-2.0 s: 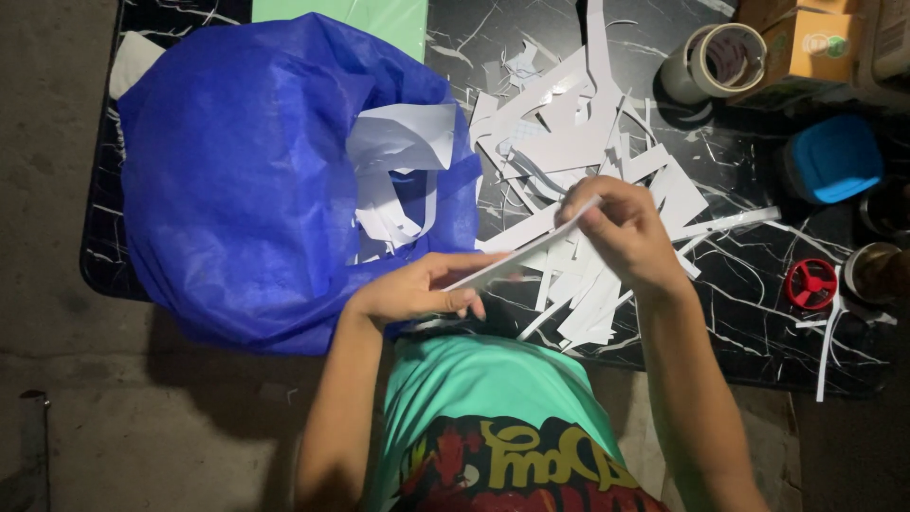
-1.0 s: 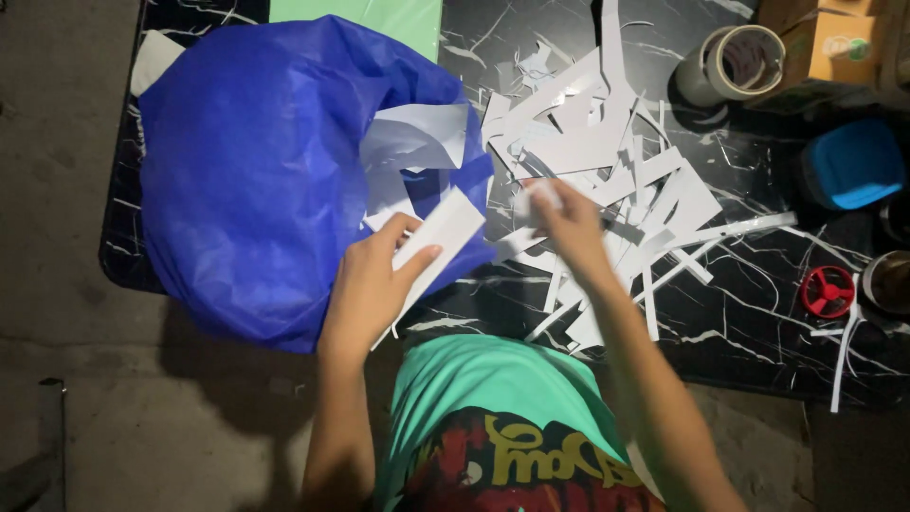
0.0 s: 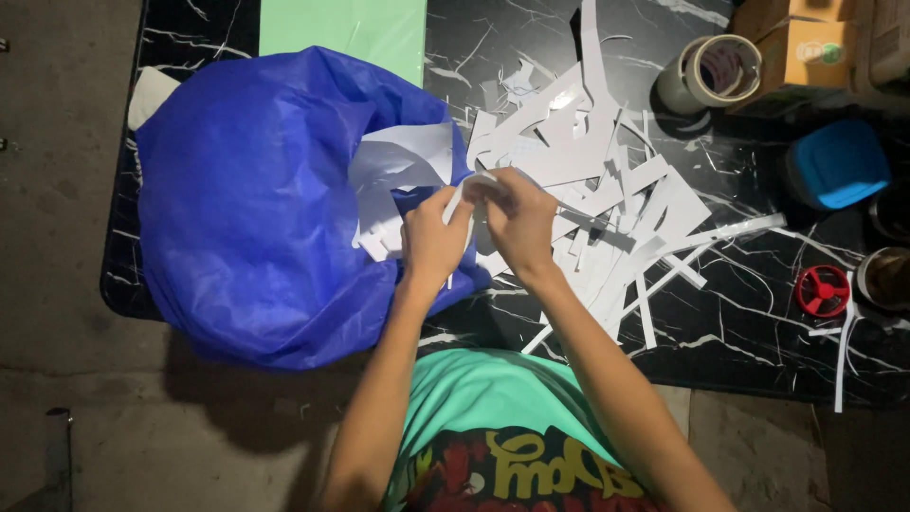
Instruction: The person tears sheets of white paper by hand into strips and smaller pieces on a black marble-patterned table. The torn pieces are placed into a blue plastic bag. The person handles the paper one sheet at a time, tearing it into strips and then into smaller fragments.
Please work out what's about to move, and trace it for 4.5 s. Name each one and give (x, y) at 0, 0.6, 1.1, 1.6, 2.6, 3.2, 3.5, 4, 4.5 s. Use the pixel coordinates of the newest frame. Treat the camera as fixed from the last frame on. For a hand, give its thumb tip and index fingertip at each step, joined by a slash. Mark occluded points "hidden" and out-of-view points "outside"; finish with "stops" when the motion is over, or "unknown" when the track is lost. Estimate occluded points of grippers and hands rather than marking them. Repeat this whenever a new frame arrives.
short wide white paper strip: (464, 206) (461, 226) (483, 242) (497, 256) (418, 255) (445, 199) (430, 207) (446, 249) (389, 223)
left hand: (471, 198)/(464, 192) (465, 212)/(460, 211) (489, 240)/(484, 227) (507, 258)/(503, 240) (430, 237)/(418, 212) (451, 206)/(440, 206) (437, 212)/(430, 210) (444, 258)/(446, 245) (397, 231)/(376, 192)
right hand: (485, 193)/(479, 177) (487, 188)/(488, 189) (505, 213)/(512, 231) (524, 240)/(503, 248) (455, 213)/(448, 178) (454, 197)/(469, 176) (440, 210)/(450, 201) (469, 233)/(465, 226) (446, 224)/(439, 201)

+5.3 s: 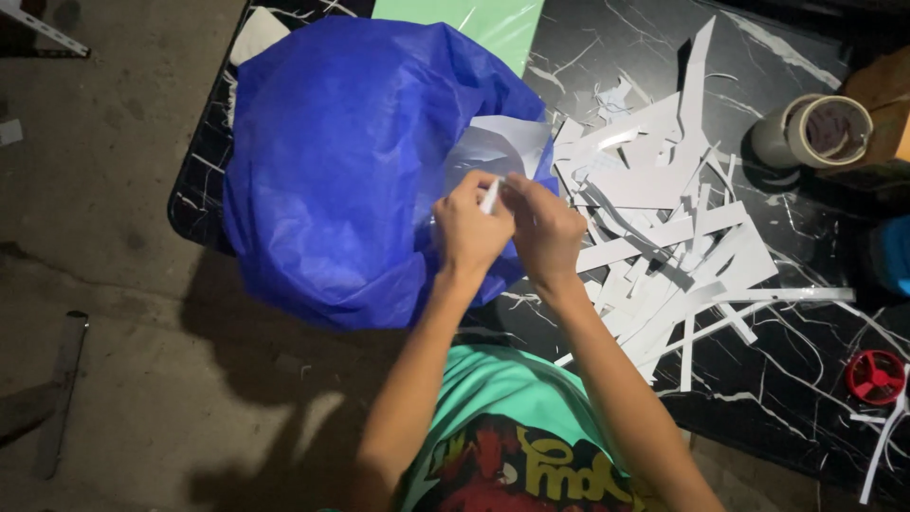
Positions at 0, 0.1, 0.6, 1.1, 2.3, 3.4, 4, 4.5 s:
short wide white paper strip: (491, 196) (495, 197) (486, 218) (475, 228) hidden hidden hidden hidden
long white paper strip: (657, 238) (657, 238) (657, 238) (657, 238) (803, 228) (602, 260) (633, 243) (571, 275)
left hand: (501, 191)/(495, 184) (509, 192)/(498, 190) (482, 213)/(487, 210) (471, 229)/(431, 185) (648, 236)/(647, 182) (654, 195)/(663, 198) (649, 231)/(662, 241) (596, 217)/(606, 248)
right hand: (513, 198)/(514, 177) (514, 195)/(515, 178) (517, 201)/(505, 202) (488, 241)/(482, 216) (767, 222)/(788, 206) (667, 177)/(702, 147) (691, 185)/(671, 196) (645, 162)/(634, 155)

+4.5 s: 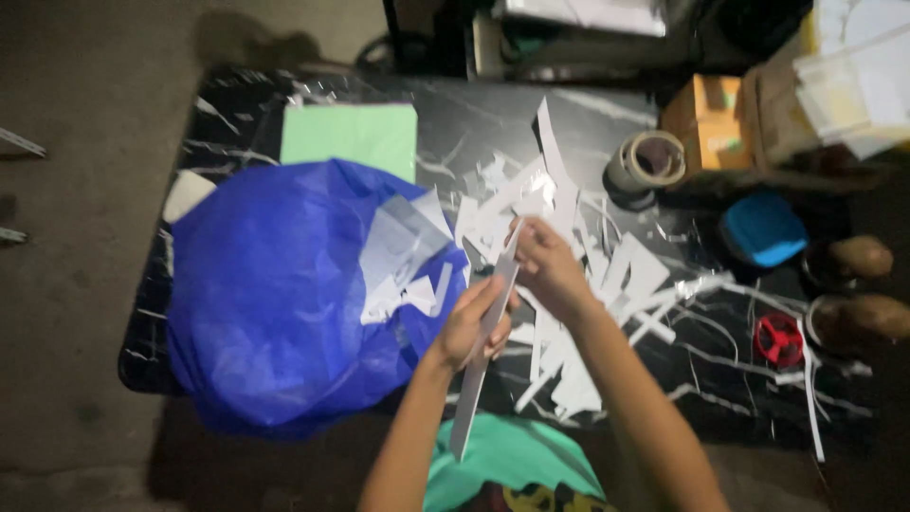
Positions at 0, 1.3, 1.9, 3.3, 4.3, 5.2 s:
long white paper strip: (489, 334) (450, 349) (350, 328) (440, 296) (415, 332) (419, 363)
left hand: (495, 282)/(512, 305) (460, 279)/(462, 291) (324, 311)/(330, 303) (466, 266)/(477, 275) (439, 320)/(455, 321) (453, 351)/(460, 362)
right hand: (521, 232)/(513, 228) (451, 235)/(442, 237) (463, 230)/(458, 230) (468, 238)/(472, 219) (463, 276)/(460, 285) (491, 350)/(481, 347)

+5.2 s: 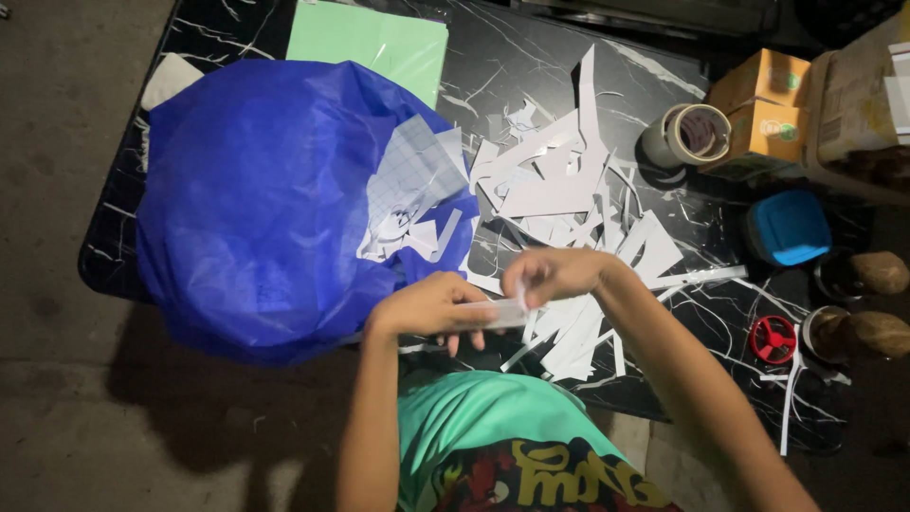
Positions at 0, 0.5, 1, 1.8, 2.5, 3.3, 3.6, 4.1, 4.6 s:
long white paper strip: (462, 319) (440, 291) (476, 258) (521, 247) (495, 284) (518, 231) (544, 222) (544, 232) (462, 248)
left hand: (497, 310)/(499, 320) (446, 228)/(470, 237) (509, 248)/(517, 242) (545, 242)/(545, 241) (525, 237)/(532, 242) (534, 237)/(528, 221) (556, 224)/(552, 224) (553, 230)/(547, 232) (480, 229)/(489, 220)
right hand: (533, 312)/(519, 307) (489, 216)/(471, 203) (511, 236)/(512, 216) (555, 227)/(557, 221) (573, 216)/(562, 226) (550, 217)/(554, 202) (573, 213)/(589, 197) (581, 214)/(581, 212) (492, 224)/(476, 221)

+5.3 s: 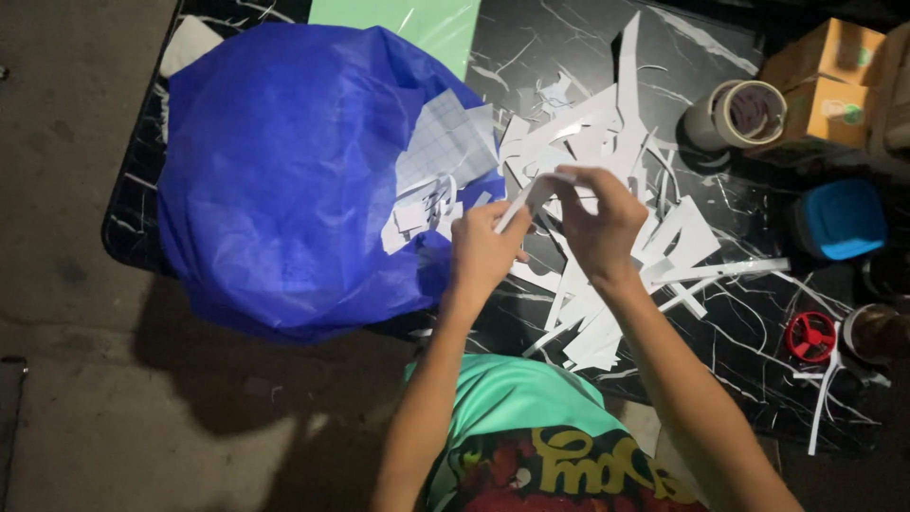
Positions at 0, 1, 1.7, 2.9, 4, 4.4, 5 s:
blue bag: (318, 182) (318, 182) (318, 182) (295, 159) (356, 152) stops
long white paper strip: (523, 199) (437, 214) (402, 173) hidden hidden hidden hidden
white paper sheet with rectangular cutout: hidden hidden hidden hidden (668, 168) (642, 207) (650, 210)
left hand: (529, 208)/(527, 219) (456, 216)/(441, 191) (412, 212)/(383, 177) (336, 356)/(326, 347) (552, 241)/(548, 196) (540, 175)/(547, 152) (573, 189)/(574, 166)
right hand: (556, 182)/(562, 169) (452, 208)/(467, 191) (408, 170)/(409, 152) (436, 168)/(441, 167) (729, 242)/(711, 227) (696, 261)/(694, 247) (603, 185)/(617, 190)

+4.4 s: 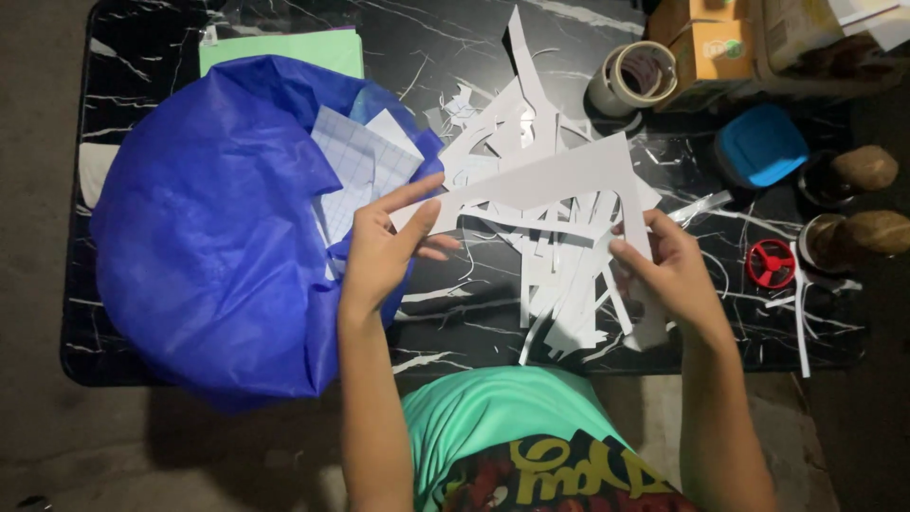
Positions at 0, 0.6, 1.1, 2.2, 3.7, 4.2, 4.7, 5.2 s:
white paper sheet with rectangular cutout: (547, 206) (548, 209) (545, 243) (603, 270) (543, 252) (532, 262) (506, 249) (492, 266)
left hand: (437, 206)/(444, 180) (474, 209)/(470, 187) (475, 211)/(488, 192) (560, 292)/(550, 249) (549, 235)/(546, 216) (551, 268)/(546, 253) (527, 228)/(518, 219) (531, 265)/(516, 251)
right hand: (616, 241)/(616, 227) (494, 200)/(509, 200) (536, 190)/(527, 197) (619, 166)/(607, 167) (557, 203)/(543, 183) (551, 227)/(547, 201) (554, 230)/(532, 207) (559, 256)/(526, 234)

